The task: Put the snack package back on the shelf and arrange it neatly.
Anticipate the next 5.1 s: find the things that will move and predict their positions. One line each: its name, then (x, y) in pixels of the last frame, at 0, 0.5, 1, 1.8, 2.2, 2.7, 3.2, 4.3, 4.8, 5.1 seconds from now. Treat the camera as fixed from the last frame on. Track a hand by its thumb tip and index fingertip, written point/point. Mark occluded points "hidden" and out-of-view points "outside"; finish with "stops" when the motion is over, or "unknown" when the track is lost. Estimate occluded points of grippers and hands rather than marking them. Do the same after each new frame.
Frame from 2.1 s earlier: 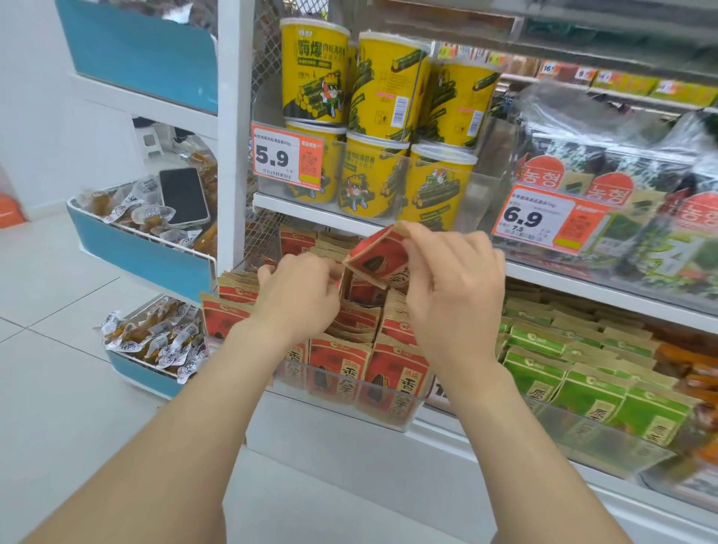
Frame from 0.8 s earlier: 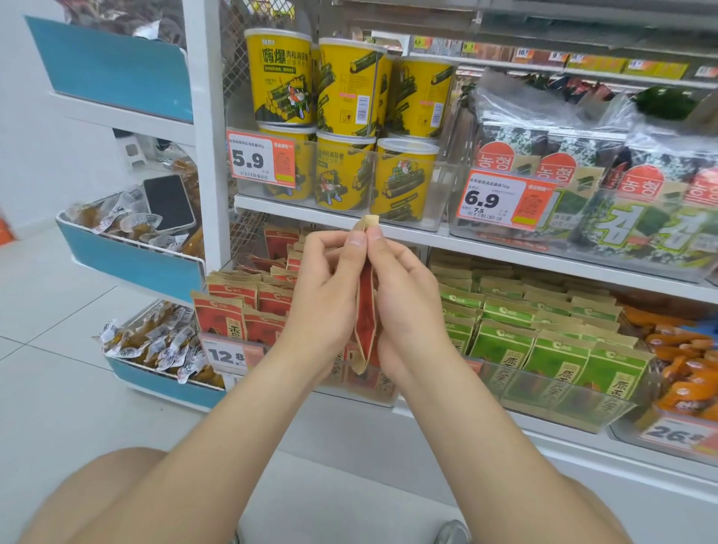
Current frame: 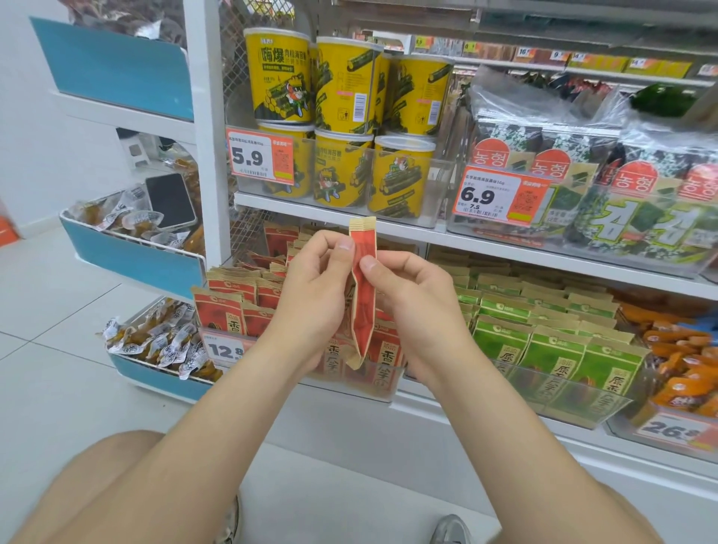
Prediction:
red and tan sunflower seed packet: (361, 292) (344, 271) (375, 233) (366, 240) (355, 247) (359, 256) (376, 258) (360, 313) (371, 331) (373, 320)
left hand: (347, 242)/(360, 261) (327, 232)/(344, 242) (367, 275)/(378, 240) (343, 281)/(358, 241) (348, 263)/(358, 242) (359, 268)/(344, 271) (363, 280)/(377, 272) (369, 277)/(355, 242) (357, 275)/(376, 266) (362, 269)/(362, 247)
right hand: (364, 266)/(363, 264) (345, 299)/(363, 284) (370, 246)/(367, 286) (369, 283)/(370, 295) (363, 290)/(359, 298) (341, 310)/(384, 312) (339, 327)/(386, 236) (378, 273)/(362, 278) (380, 269)/(384, 300) (387, 263)/(388, 298)

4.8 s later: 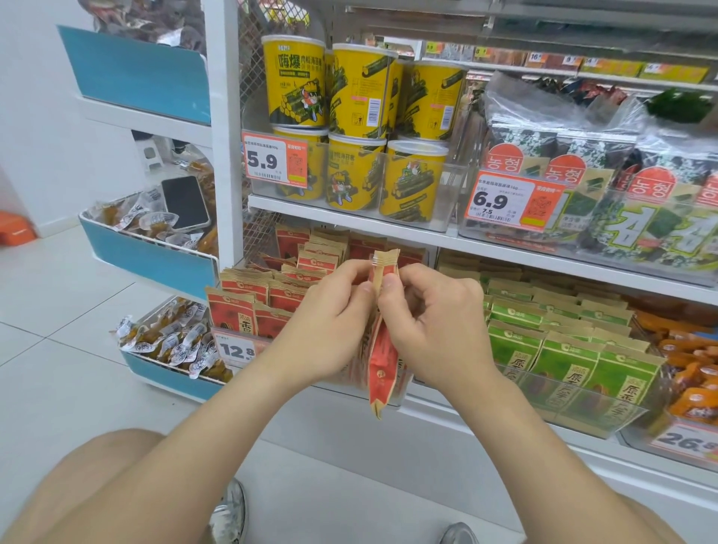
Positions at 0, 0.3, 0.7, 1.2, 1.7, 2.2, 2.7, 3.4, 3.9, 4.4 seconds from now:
red and tan sunflower seed packet: (383, 334) (385, 322) (374, 317) (380, 311) (328, 279) (367, 256) (368, 261) (383, 294) (371, 293) (394, 241)
left hand: (370, 278)/(388, 270) (375, 272)/(375, 250) (383, 277)/(386, 271) (373, 270)/(381, 284) (313, 245)/(326, 248) (345, 287)/(371, 253) (348, 287)/(376, 262) (359, 280)/(373, 266) (344, 258)/(350, 257) (318, 265)/(326, 264)
right hand: (393, 272)/(397, 304) (400, 266)/(400, 301) (386, 262)/(376, 265) (393, 263)/(382, 266) (323, 322)/(338, 280) (363, 280)/(355, 305) (355, 284)/(357, 304) (380, 276)/(401, 270) (380, 271)/(378, 271) (402, 240)/(399, 236)

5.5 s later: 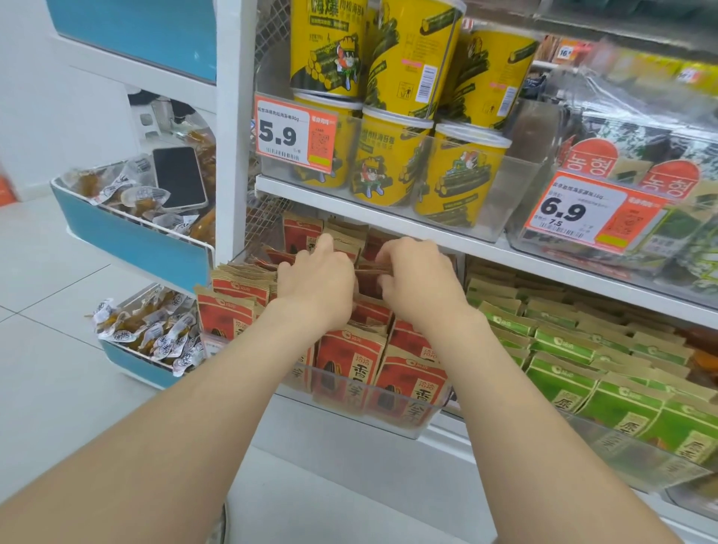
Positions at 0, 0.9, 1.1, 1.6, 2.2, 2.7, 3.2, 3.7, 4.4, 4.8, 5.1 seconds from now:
red and tan sunflower seed packet: hidden hidden (364, 271) (421, 274) (421, 328) (439, 330) (429, 330) (397, 266) (453, 249) (435, 257) (426, 270)
left hand: (345, 298)/(348, 284) (346, 298)/(347, 284) (342, 291)/(345, 286) (414, 235)/(424, 228) (423, 262)/(411, 236) (452, 267)/(454, 261) (425, 266)/(447, 285) (377, 233)/(393, 251) (430, 286)/(437, 263) (416, 291)/(422, 250) (424, 279)/(404, 280)
right hand: (388, 273)/(382, 260) (387, 285)/(381, 288) (394, 273)/(369, 267) (452, 228)/(459, 219) (458, 279)/(435, 265) (469, 271)/(443, 263) (455, 278)/(440, 279) (406, 302)/(424, 308) (465, 271)/(441, 314) (456, 287)/(422, 314) (407, 329)/(429, 332)

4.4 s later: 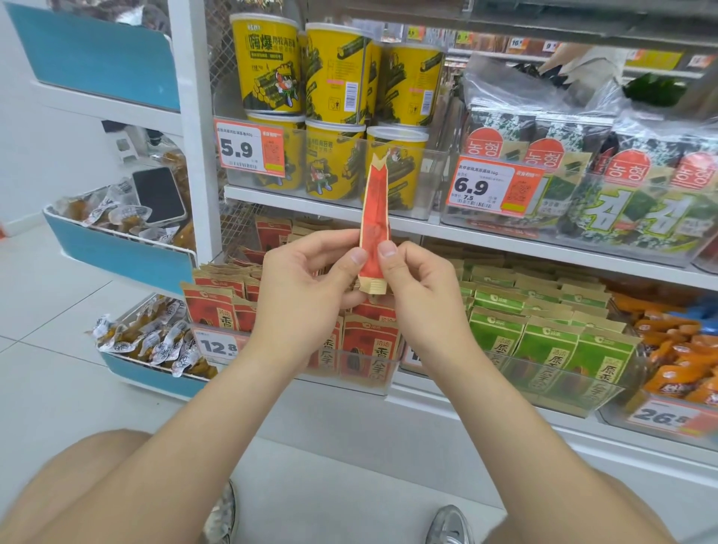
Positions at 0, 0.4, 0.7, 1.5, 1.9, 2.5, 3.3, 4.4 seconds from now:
red and tan sunflower seed packet: (374, 224) (364, 233) (355, 243) (362, 299) (376, 325) (372, 304) (355, 283) (349, 251)
left hand: (359, 255)/(363, 236) (352, 261)/(354, 229) (351, 249)/(340, 253) (378, 285)/(363, 250) (363, 275)/(385, 272) (366, 256)/(362, 261) (336, 230)/(340, 263) (366, 295)/(347, 235)
right hand: (383, 239)/(375, 277) (382, 254)/(361, 280) (347, 290)/(365, 292) (387, 253)/(391, 291) (387, 256)/(385, 285) (377, 260)/(369, 260) (349, 291)/(356, 266) (359, 274)/(346, 299)

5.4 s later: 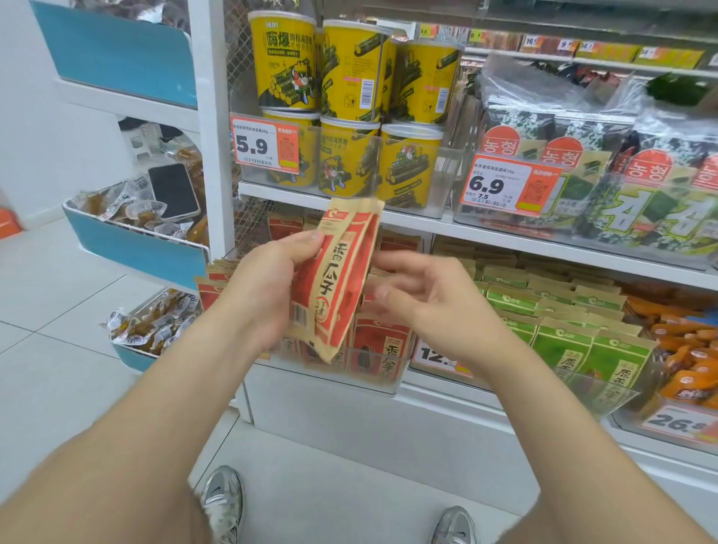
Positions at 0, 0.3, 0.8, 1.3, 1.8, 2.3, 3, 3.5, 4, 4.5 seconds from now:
red and tan sunflower seed packet: (334, 278) (349, 302) (361, 235) (337, 264) hidden hidden hidden hidden hidden hidden
red and tan sunflower seed packet: hidden hidden hidden hidden hidden hidden hidden hidden (335, 264) (364, 229)
left hand: (320, 239)/(346, 242) (359, 276)/(370, 281) (306, 246)/(319, 243) (315, 262)/(318, 257) (324, 285)/(326, 277) (314, 279)/(330, 278) (315, 276)/(320, 275) (314, 265)/(316, 264) (312, 265)/(315, 265) (345, 216)/(348, 209)
right hand: (378, 292)/(366, 260) (372, 282)/(375, 265) (378, 228)/(380, 217) (354, 260)/(354, 258) (344, 286)/(352, 244) (361, 263)/(356, 248) (326, 254)/(338, 266) (348, 243)/(355, 246) (355, 261)/(349, 266) (391, 200)/(394, 187)

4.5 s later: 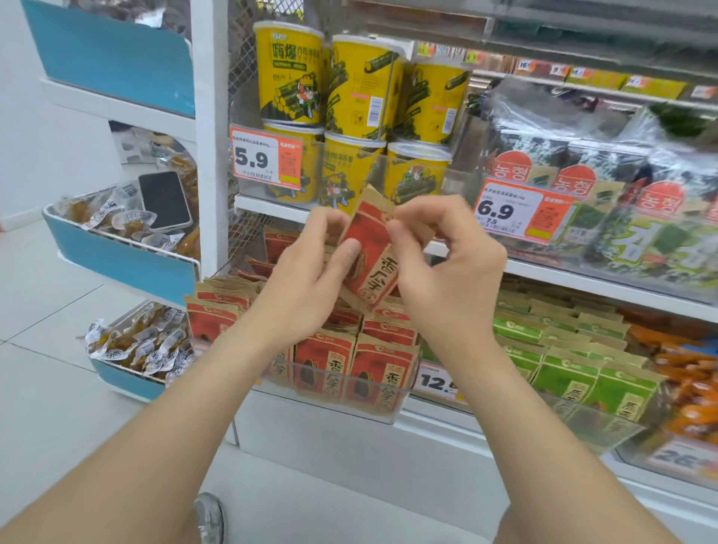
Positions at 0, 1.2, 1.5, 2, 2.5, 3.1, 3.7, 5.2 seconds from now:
red and tan sunflower seed packet: (371, 254) (379, 310) (361, 276) (401, 240) (393, 243) (384, 267) (386, 309) (378, 318)
left hand: (351, 238)/(354, 231) (375, 269)/(390, 273) (350, 238)/(364, 248) (385, 288)/(387, 258) (371, 292)/(380, 248) (357, 268)/(376, 244) (387, 289)/(385, 258) unknown
right hand: (402, 224)/(407, 212) (399, 276)/(389, 285) (356, 311)/(375, 302) (408, 267)/(400, 294) (402, 267)/(389, 298) (411, 266)/(433, 243) (391, 289)/(387, 294) (397, 273)/(401, 288)

